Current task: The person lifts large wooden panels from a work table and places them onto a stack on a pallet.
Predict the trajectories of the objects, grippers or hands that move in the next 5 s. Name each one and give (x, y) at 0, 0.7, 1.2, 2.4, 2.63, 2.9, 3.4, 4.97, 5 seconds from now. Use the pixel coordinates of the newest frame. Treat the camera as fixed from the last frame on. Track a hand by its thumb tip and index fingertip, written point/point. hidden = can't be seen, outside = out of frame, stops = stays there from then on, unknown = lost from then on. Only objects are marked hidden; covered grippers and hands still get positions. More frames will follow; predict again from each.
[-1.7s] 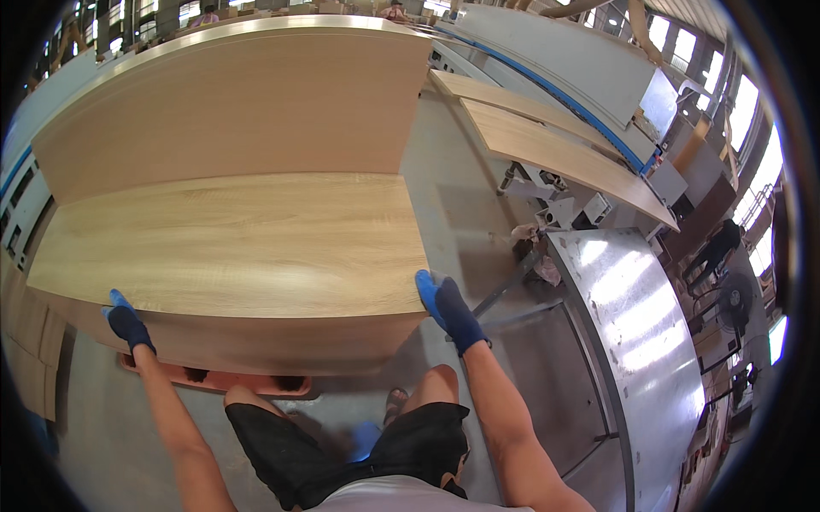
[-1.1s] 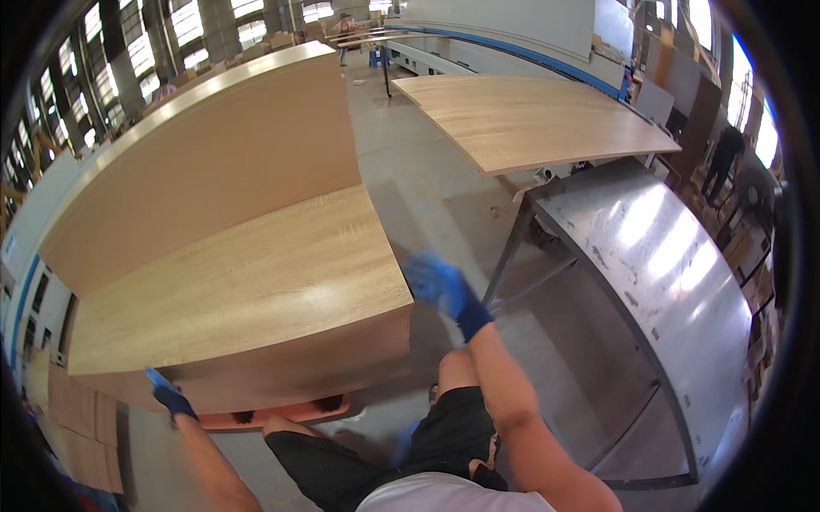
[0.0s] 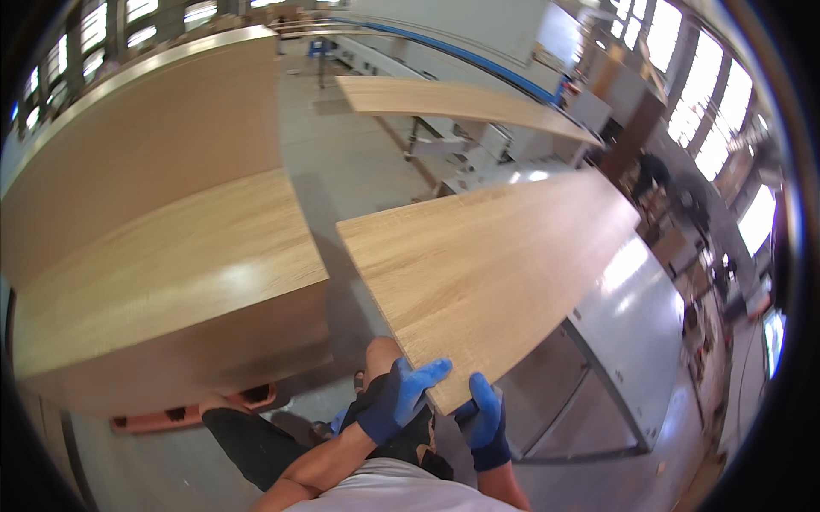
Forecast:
light oak wooden panel: (493, 269) (285, 317) (186, 284) (183, 261) (173, 256) (166, 258) (161, 262) stops
left hand: (447, 366)/(449, 341) (90, 450)/(94, 427) (129, 357)/(123, 352) (94, 352)/(94, 352) (83, 337)/(84, 341) (73, 341)/(77, 348) (71, 344)/(80, 359) (81, 354)/(89, 358) (85, 358)/(92, 359)
right hand: (480, 377)/(460, 379) (505, 341)/(496, 325) (389, 302)/(385, 280) (286, 266)/(292, 279) (295, 258)/(298, 267) (291, 256)/(296, 267) (305, 249)/(303, 264) (448, 193)/(415, 184) (459, 183)/(426, 173)

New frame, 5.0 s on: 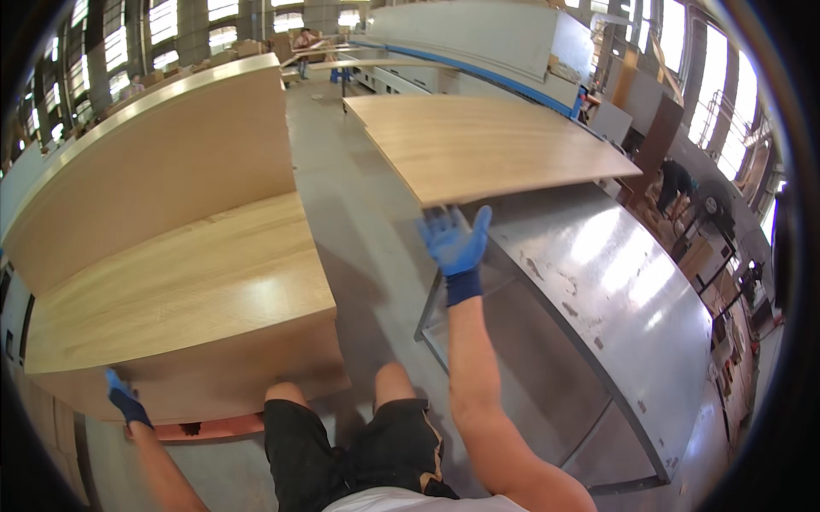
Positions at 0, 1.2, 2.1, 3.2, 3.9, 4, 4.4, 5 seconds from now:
light oak wooden panel: (493, 150) (422, 296) (233, 307) (178, 288) (193, 280) stops
light oak wooden panel: (436, 104) (436, 104) (436, 104) (436, 104) (551, 181) (558, 206) (530, 276) (378, 331)
left hand: (105, 368)/(113, 370) (308, 387)/(317, 369) (128, 384)/(127, 380) (87, 357)/(89, 367) (252, 406)/(255, 398) (292, 400)/(297, 394) (429, 378)/(447, 374) (277, 390)/(293, 376)
right hand: (477, 209)/(442, 199) (513, 372)/(484, 359) (311, 404)/(298, 382) (324, 277)/(325, 286) (462, 241)/(451, 229) (490, 290)/(479, 278) (512, 386)/(495, 373) (577, 365)/(540, 349)

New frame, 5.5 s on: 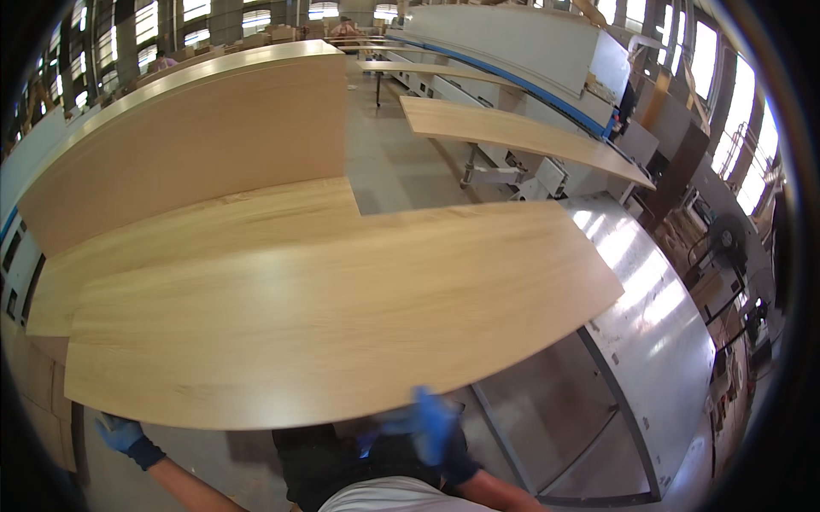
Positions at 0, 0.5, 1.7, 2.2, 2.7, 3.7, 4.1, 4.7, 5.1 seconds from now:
light oak wooden panel: (333, 314) (225, 273) (205, 259) (220, 255) (220, 255) (220, 255) (220, 255) hidden hidden
light oak wooden panel: (528, 132) (528, 132) (528, 132) (528, 132) (552, 189) (514, 292) (364, 332) (244, 261) (226, 255)
left hand: (100, 411)/(104, 395) (139, 332)/(131, 329) (109, 314)/(105, 330) (109, 314)/(107, 327) (255, 377)/(260, 381) (411, 373)/(425, 356) (101, 398)/(106, 377) (131, 323)/(125, 323) (109, 312)/(109, 325)
right hand: (426, 391)/(405, 388) (456, 279)/(461, 258) (395, 264)/(387, 272) (458, 249)/(437, 242) (528, 227)/(516, 218) (597, 380)/(570, 359) (588, 360)/(573, 344) (399, 328)/(399, 298) (387, 260)/(387, 253)

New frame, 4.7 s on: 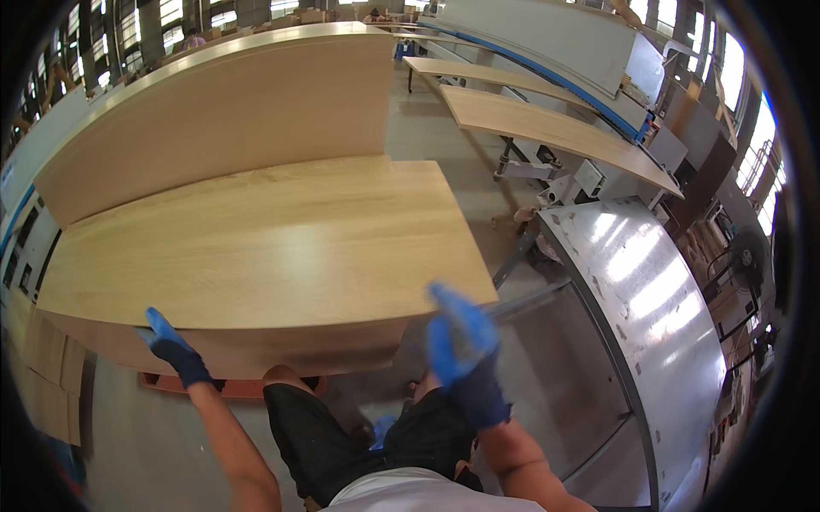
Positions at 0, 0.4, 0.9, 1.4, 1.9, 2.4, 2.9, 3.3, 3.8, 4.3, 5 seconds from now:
light oak wooden panel: (269, 246) (251, 239) (252, 242) (256, 242) (239, 234) (239, 234) (239, 234) (239, 234) (239, 234) hidden hidden
light oak wooden panel: (561, 131) (561, 131) (561, 131) (561, 131) (561, 131) (596, 210) (592, 291) (531, 288) (332, 309) (237, 240) (245, 224)
left hand: (148, 308)/(142, 307) (124, 296)/(124, 309) (120, 292)/(120, 307) (110, 297)/(113, 307) (118, 313)/(119, 313) (392, 356)/(396, 347) (546, 366)/(550, 348) (372, 364)/(372, 356) (99, 408)/(104, 386) (134, 309)/(132, 310) (124, 293)/(128, 305)
right hand: (437, 322)/(439, 292) (421, 250)/(420, 243) (416, 248)/(407, 246) (411, 249)/(410, 254) (431, 267)/(411, 263) (561, 261)/(548, 248) (591, 354)/(579, 334) (621, 347)/(603, 325) (461, 394)/(434, 384) (494, 280)/(496, 258) (430, 241)/(423, 232)

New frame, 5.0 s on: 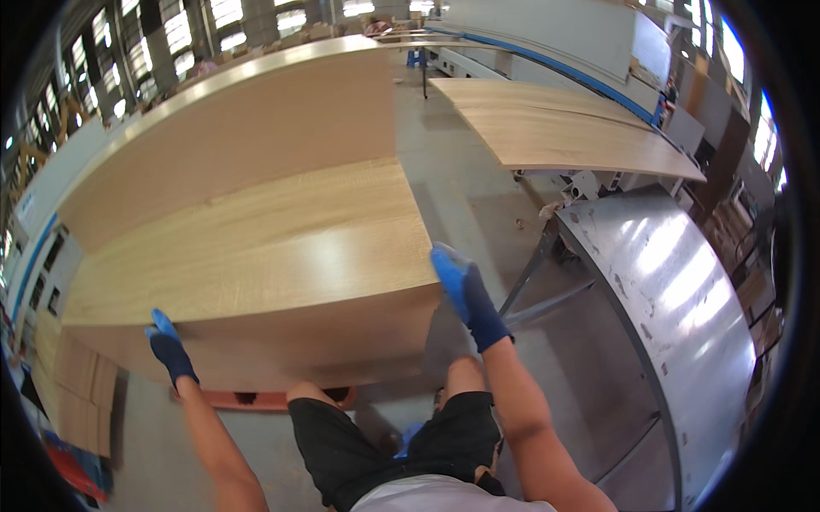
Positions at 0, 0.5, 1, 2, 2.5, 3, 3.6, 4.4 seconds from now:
light oak wooden panel: (577, 138) (619, 174) (624, 291) (335, 326) (253, 257) (226, 250) (239, 236) (245, 250)
left hand: (153, 313)/(158, 323) (322, 371)/(326, 377) (465, 381)/(473, 372) (111, 411)/(111, 385) (144, 317)/(133, 330) (137, 316)/(129, 311) (145, 328)/(139, 317) (154, 313)/(142, 309)
right hand: (444, 251)/(439, 242) (563, 197)/(551, 189) (596, 377)/(589, 360) (566, 353)/(545, 338) (439, 286)/(459, 248) (381, 291)/(385, 250) (432, 310)/(436, 277) (458, 253)/(448, 249)

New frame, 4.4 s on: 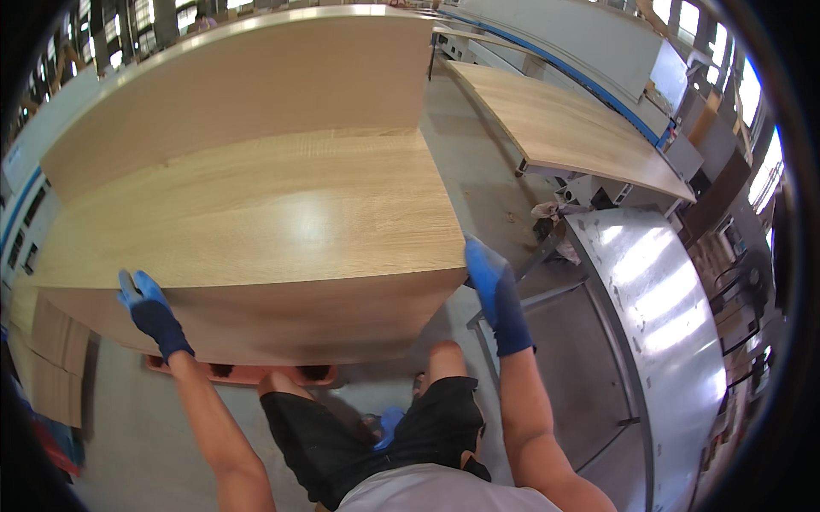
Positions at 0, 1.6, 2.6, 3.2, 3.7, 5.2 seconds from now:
light oak wooden panel: (583, 138) (582, 282) (252, 217) (255, 205) (264, 208) (264, 208)
light oak wooden panel: (538, 90) (538, 90) (538, 90) (538, 90) (538, 90) (529, 331)
left hand: (138, 277)/(125, 271) (516, 359)/(527, 337) (114, 298)/(118, 297) (99, 265)/(103, 276) (180, 318)/(185, 314) (341, 309)/(369, 289)
right hand: (480, 243)/(467, 237) (634, 384)/(618, 355) (514, 235)/(524, 214) (462, 221)/(459, 237) (554, 203)/(531, 196) (440, 405)/(404, 398)

